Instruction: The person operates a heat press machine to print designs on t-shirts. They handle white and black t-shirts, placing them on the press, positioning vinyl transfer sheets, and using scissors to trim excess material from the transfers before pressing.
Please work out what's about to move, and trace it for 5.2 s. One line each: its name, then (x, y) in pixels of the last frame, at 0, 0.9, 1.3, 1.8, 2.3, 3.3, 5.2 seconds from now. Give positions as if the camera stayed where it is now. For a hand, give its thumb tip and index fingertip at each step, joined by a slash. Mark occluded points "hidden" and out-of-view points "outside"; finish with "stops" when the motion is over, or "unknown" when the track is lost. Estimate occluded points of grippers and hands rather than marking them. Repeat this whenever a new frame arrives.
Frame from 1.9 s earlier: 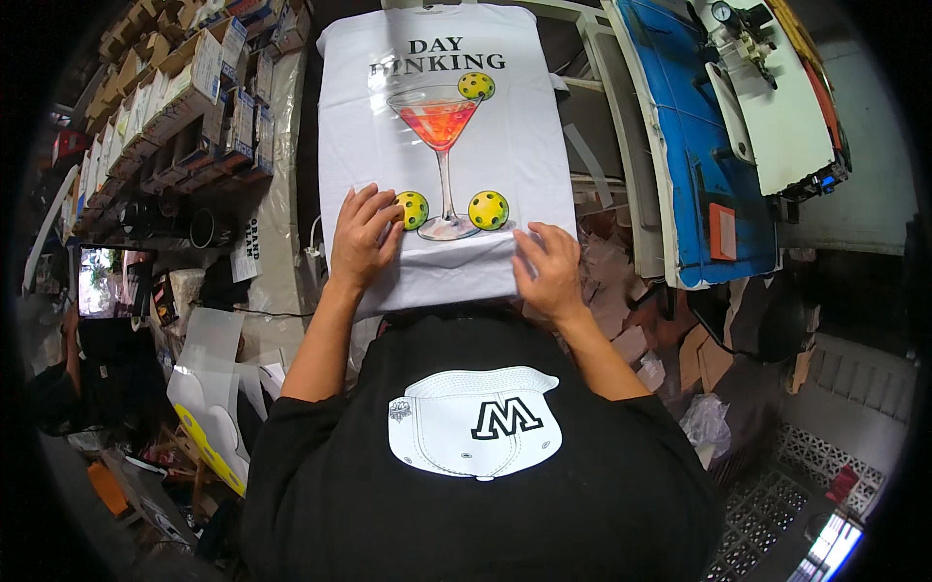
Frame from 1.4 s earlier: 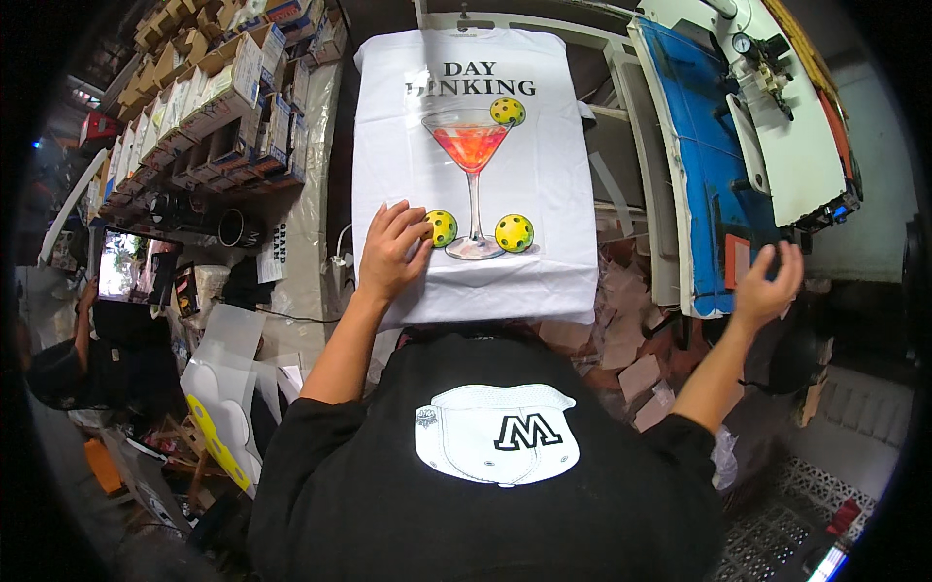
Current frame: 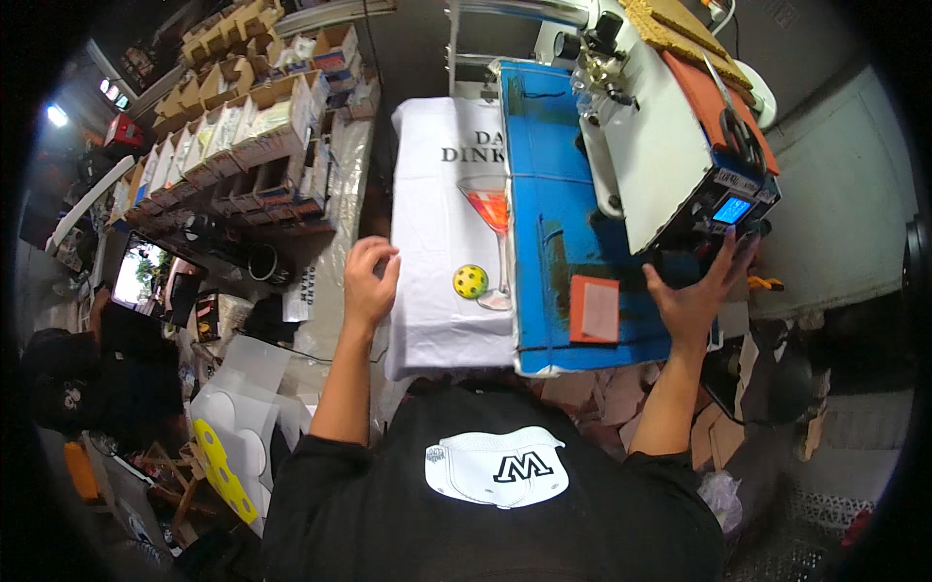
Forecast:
blue and white heat press head: (612, 211) (484, 206) (493, 224) stops
dark green tennis court t-shirt: hidden outside outside outside outside outside (452, 525)
clear tennis court transfer film: hidden outside outside outside outside (333, 570) hidden
left hand: (396, 261)/(393, 255) (384, 403)/(379, 399) (445, 492)/(441, 491) (525, 569)/outside (532, 557)/(539, 574) outside (441, 535)/(442, 522)
right hand: (652, 264)/(727, 229) (522, 235)/(599, 173) (517, 424)/(520, 375) (485, 572)/(483, 578) (518, 573)/(522, 579) (290, 533)/(289, 532) (482, 476)/(484, 474)

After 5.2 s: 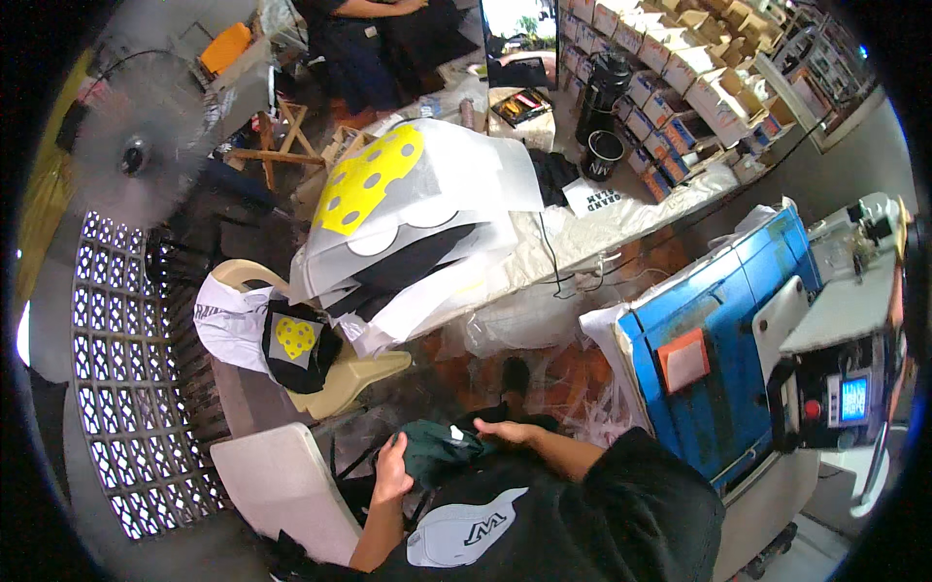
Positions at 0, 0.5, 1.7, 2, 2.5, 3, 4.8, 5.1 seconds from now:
blue and white heat press head: (750, 349) (750, 349) (750, 349) (750, 349) (750, 349) (750, 349) (805, 475) (801, 505)
dark green tennis court t-shirt: (441, 448) (534, 487) (774, 483) (756, 493) (759, 512) (767, 448) stops
left hand: (405, 437)/(417, 431) (488, 512)/(497, 497) (837, 350)/(836, 344) (816, 373)/(822, 365) (754, 476)/(773, 451) (600, 536)/(608, 518) (413, 366)/(416, 361) (466, 351)/(465, 351)
right hand: (474, 447)/(470, 446) (592, 487)/(603, 470) (835, 485)/(832, 482) (822, 480)/(825, 477) (768, 527)/(775, 524) (722, 544)/(731, 540) (795, 569)/(796, 570) outside

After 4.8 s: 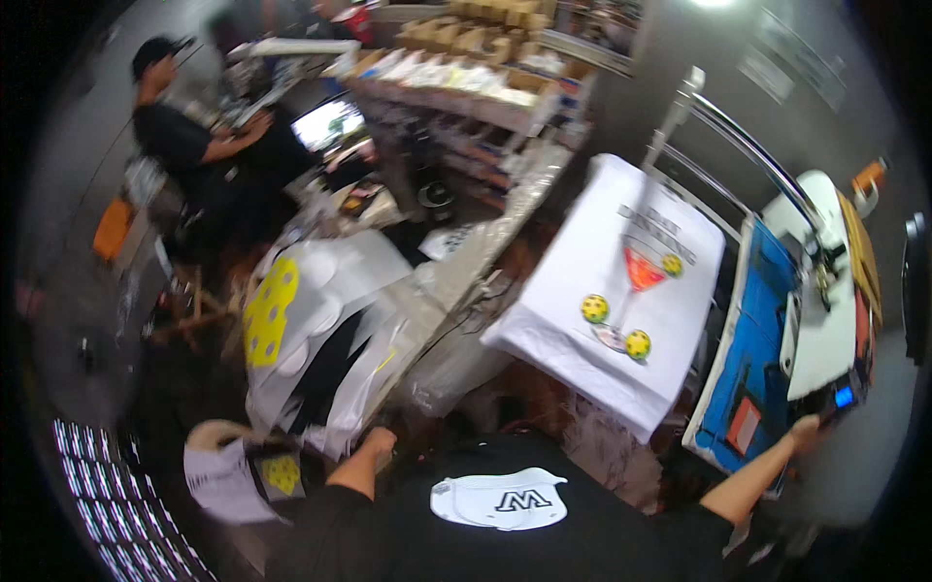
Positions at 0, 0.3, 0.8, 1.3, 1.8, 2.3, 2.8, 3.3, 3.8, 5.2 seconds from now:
white "Day Dinking" t-shirt: (623, 291) (623, 291) (623, 291) (623, 291) (623, 291) (623, 291) (623, 291) (623, 291) (623, 291) (645, 306)
blue and white heat press head: (779, 335) (793, 358) (789, 357) (791, 342) stops
left hand: (390, 451)/(391, 446) (425, 417)/(425, 417) (445, 296)/(468, 313) (612, 407)/(631, 375) (470, 520)/(540, 465) (369, 581)/(455, 505) outside/(469, 502) (219, 551)/(323, 513) outside/(485, 509) (478, 318)/(486, 312)
right hand: (835, 403)/(839, 402) (841, 418)/(846, 420) (839, 426)/(840, 426) (722, 377)/(729, 370) (675, 365)/(696, 354) (666, 458)/(570, 454) (683, 455)/(604, 450) (750, 381)/(655, 383) (720, 408)/(640, 420) (753, 285)/(744, 281)

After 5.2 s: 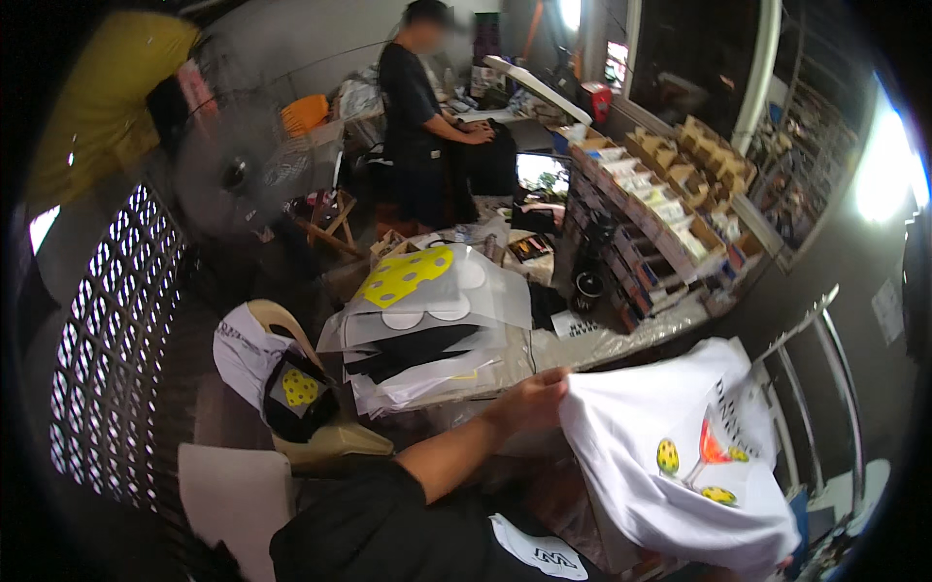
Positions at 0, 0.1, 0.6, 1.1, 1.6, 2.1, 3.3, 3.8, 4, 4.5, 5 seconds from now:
white "Day Dinking" t-shirt: (684, 458) (676, 456) (135, 463) (203, 531) (231, 482) (231, 482) (231, 482) hidden hidden hidden hidden
plain black t-shirt: (415, 349) (415, 349) (415, 349) (415, 349) (415, 349) (415, 349) (509, 369) (572, 458) (571, 496) (595, 527) (596, 498)
left hand: (564, 383)/(572, 384) (489, 389)/(505, 385) (106, 529)/(99, 506) outside (272, 534)/(263, 533) (370, 328)/(370, 312) (418, 320)/(410, 298) (551, 483)/(565, 475) (572, 505)/(570, 492) (569, 472)/(581, 472) (560, 356)/(563, 352)
right hand: (776, 501)/(771, 496) (823, 434)/(818, 423) (218, 324)/(205, 333) (295, 462)/(303, 457) (484, 498)/(492, 491) (521, 452)/(523, 453) (519, 379)/(527, 377) (576, 497)/(608, 479) (564, 537)/(578, 534) (628, 573)/outside outside

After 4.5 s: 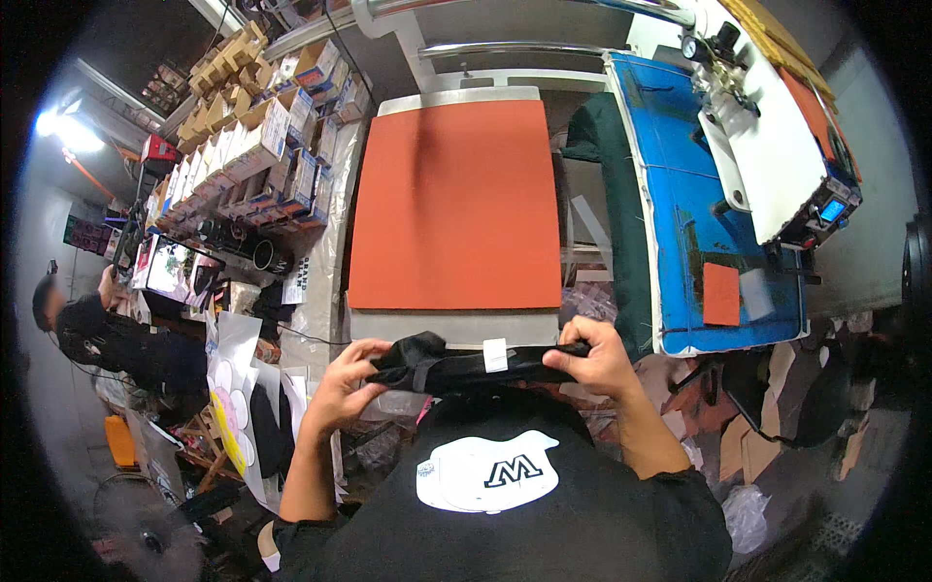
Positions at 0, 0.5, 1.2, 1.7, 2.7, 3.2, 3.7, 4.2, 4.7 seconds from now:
plain black t-shirt: (473, 367) (452, 342) (448, 269) (456, 283) (449, 281) (415, 342) (458, 253) (461, 261) (467, 282)
small translucent sheet: (756, 294) hidden hidden (770, 301) (726, 296) stops
left hand: (381, 387)/(384, 375) (296, 329)/(293, 325) (365, 165)/(367, 171) (357, 186)/(360, 191) (339, 213)/(341, 209) (248, 315)/(247, 306) (330, 216)/(330, 215) (335, 259)/(348, 263) (343, 301)/(357, 303)
right hand: (542, 361)/(567, 353) (583, 350)/(589, 336) (792, 282)/(800, 284) (767, 312)/(771, 323) (530, 240)/(537, 220) (619, 349)/(620, 334) (560, 216)/(579, 212) (605, 264)/(597, 271) (591, 299)/(601, 298)

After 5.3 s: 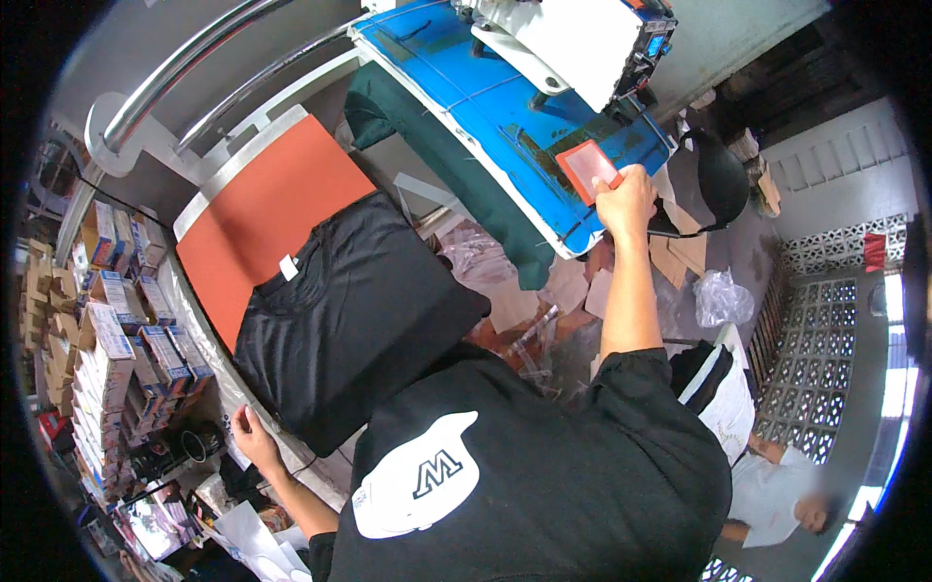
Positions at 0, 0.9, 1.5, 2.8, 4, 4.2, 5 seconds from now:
plain black t-shirt: (349, 320) (366, 329) (370, 330) (366, 329) (362, 330) (367, 315) (368, 303)
small orange pad: (588, 170) (255, 318) (295, 252) hidden hidden hidden hidden
small translucent sheet: (591, 166) (254, 313) (294, 247) hidden hidden hidden hidden
left hand: (246, 409)/(245, 407) (248, 323)/(240, 318) (287, 253)/(284, 246) (281, 287)/(275, 277) (316, 318)/(282, 279) (317, 310)/(286, 273) (99, 483)/(100, 486)
right hand: (602, 182)/(623, 175) (303, 260)/(303, 238) (310, 263)/(305, 247) (309, 253)/(306, 247) (306, 284)/(292, 261) (308, 298)/(290, 273) (333, 281)/(315, 257)

